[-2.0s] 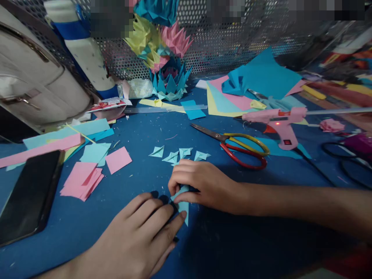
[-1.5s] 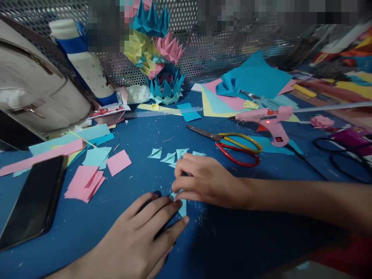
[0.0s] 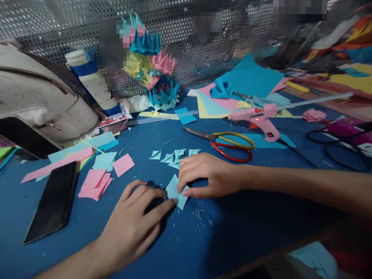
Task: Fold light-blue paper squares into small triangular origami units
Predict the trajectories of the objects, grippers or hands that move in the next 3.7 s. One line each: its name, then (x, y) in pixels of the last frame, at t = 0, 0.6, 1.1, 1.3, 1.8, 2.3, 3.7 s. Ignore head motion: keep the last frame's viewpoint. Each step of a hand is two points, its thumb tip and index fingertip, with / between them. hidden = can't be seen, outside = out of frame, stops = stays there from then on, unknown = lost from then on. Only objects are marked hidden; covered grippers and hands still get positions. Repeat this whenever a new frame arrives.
light-blue origami paper square: (177, 192) (179, 197) (174, 197) (173, 198) (174, 199) (176, 198) (174, 203)
left hand: (159, 210)/(178, 201) (155, 204)/(175, 193) (151, 203)/(168, 197) (153, 206)/(166, 201) (150, 214)/(168, 206) (162, 219)/(176, 208) (162, 217)/(175, 208)
right hand: (182, 195)/(181, 195) (182, 186)/(184, 186) (187, 196)/(176, 198) (188, 196)/(178, 200) (189, 200)/(179, 202) (189, 203)/(179, 203) (174, 218)/(159, 197)

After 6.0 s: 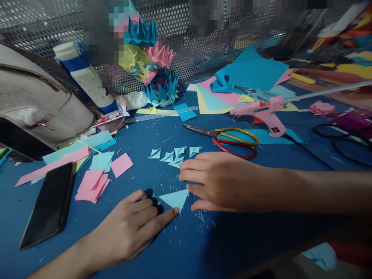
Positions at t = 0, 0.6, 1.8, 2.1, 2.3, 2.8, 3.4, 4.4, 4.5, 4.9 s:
left hand: (160, 226)/(178, 211) (160, 223)/(177, 206) (152, 214)/(169, 205) (156, 224)/(173, 208) (157, 225)/(174, 209) (158, 223)/(175, 209) (157, 221)/(176, 210) (157, 219)/(179, 206) (154, 216)/(178, 204) (151, 220)/(177, 209)
right hand: (190, 211)/(197, 190) (180, 187)/(192, 187) (187, 199)/(182, 201) (187, 204)/(181, 204) (187, 205)/(181, 205) (188, 205)/(181, 206) (180, 217)/(172, 198) (179, 193)/(188, 194) (179, 193)/(189, 197) (183, 199)/(186, 198)

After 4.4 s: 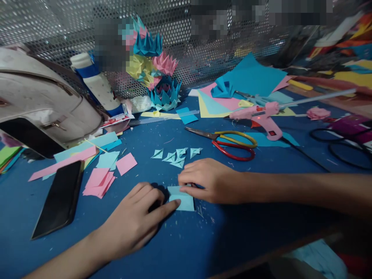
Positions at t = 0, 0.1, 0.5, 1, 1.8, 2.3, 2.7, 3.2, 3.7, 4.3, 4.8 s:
light-blue origami paper square: (182, 198) (183, 199) (178, 200) (177, 204) (177, 205) (179, 205) (173, 203) (176, 203) (177, 203) (169, 198) (185, 206)
left hand: (159, 213)/(180, 202) (156, 210)/(179, 200) (154, 213)/(178, 203) (152, 205)/(173, 206) (152, 228)/(172, 217) (160, 222)/(178, 213) (162, 219)/(175, 211) (160, 219)/(177, 211) (175, 203)/(174, 196) (163, 205)/(165, 212) (177, 219)/(182, 209)
right hand: (180, 190)/(188, 192) (180, 190)/(189, 194) (183, 196)/(186, 194) (183, 196)/(179, 196) (190, 204)/(180, 206) (190, 207)/(180, 206) (184, 209)/(177, 201) (192, 208)/(188, 202) (180, 205)/(183, 194) (173, 200)/(178, 191) (184, 196)/(195, 194)

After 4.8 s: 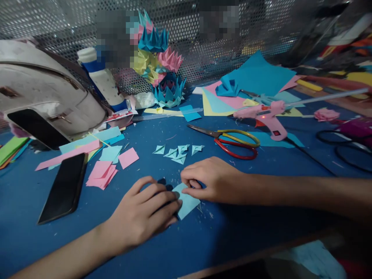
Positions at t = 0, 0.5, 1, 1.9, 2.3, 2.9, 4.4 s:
light-blue origami paper square: (185, 200) (185, 200) (177, 205) (182, 195) stops
left hand: (177, 212)/(182, 203) (173, 213)/(182, 200) (167, 198)/(175, 193) (172, 203)/(181, 199) (170, 206)/(178, 196) (168, 202)/(176, 194) (167, 205)/(177, 193)
right hand: (185, 191)/(195, 189) (184, 186)/(185, 184) (177, 186)/(176, 188) (177, 185)/(188, 183) (180, 185)/(179, 183) (186, 188)/(181, 189) (186, 186)/(181, 189)

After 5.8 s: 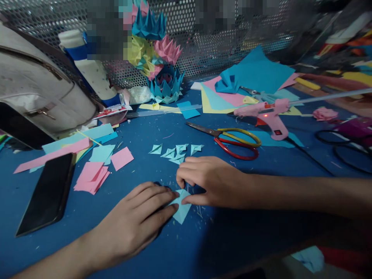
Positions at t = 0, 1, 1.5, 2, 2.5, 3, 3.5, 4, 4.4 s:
light-blue origami paper square: (181, 206) (184, 202) (183, 200) (184, 200) (184, 200) (186, 201) (185, 203) (186, 199) (186, 200)
left hand: (164, 219)/(180, 207) (163, 215)/(181, 199) (165, 214)/(180, 199) (167, 217)/(183, 200) (162, 212)/(183, 197) (160, 213)/(184, 199) (160, 217)/(183, 204) stops
right hand: (184, 203)/(184, 188) (185, 194)/(183, 190) (196, 194)/(187, 197) (196, 192)/(188, 198) (190, 191)/(186, 191) (202, 205)/(208, 209) (192, 206)/(198, 189) (186, 197)/(186, 184) (187, 189)/(184, 188)

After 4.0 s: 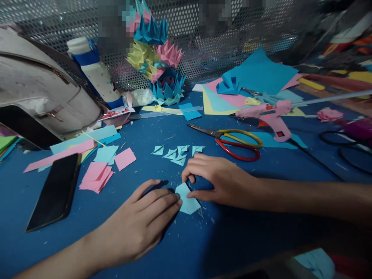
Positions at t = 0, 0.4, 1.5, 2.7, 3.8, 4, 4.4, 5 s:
left hand: (168, 219)/(183, 205) (169, 219)/(182, 203) (168, 216)/(181, 202) (165, 220)/(181, 202) (167, 223)/(185, 198) (164, 218)/(184, 198) (165, 219)/(186, 200) (167, 222)/(183, 206)
right hand: (188, 197)/(187, 184) (188, 190)/(185, 188) (197, 200)/(189, 201) (199, 197)/(192, 200) (200, 201)/(193, 199) (194, 200)/(183, 193) (203, 202)/(205, 201) (197, 208)/(195, 195)

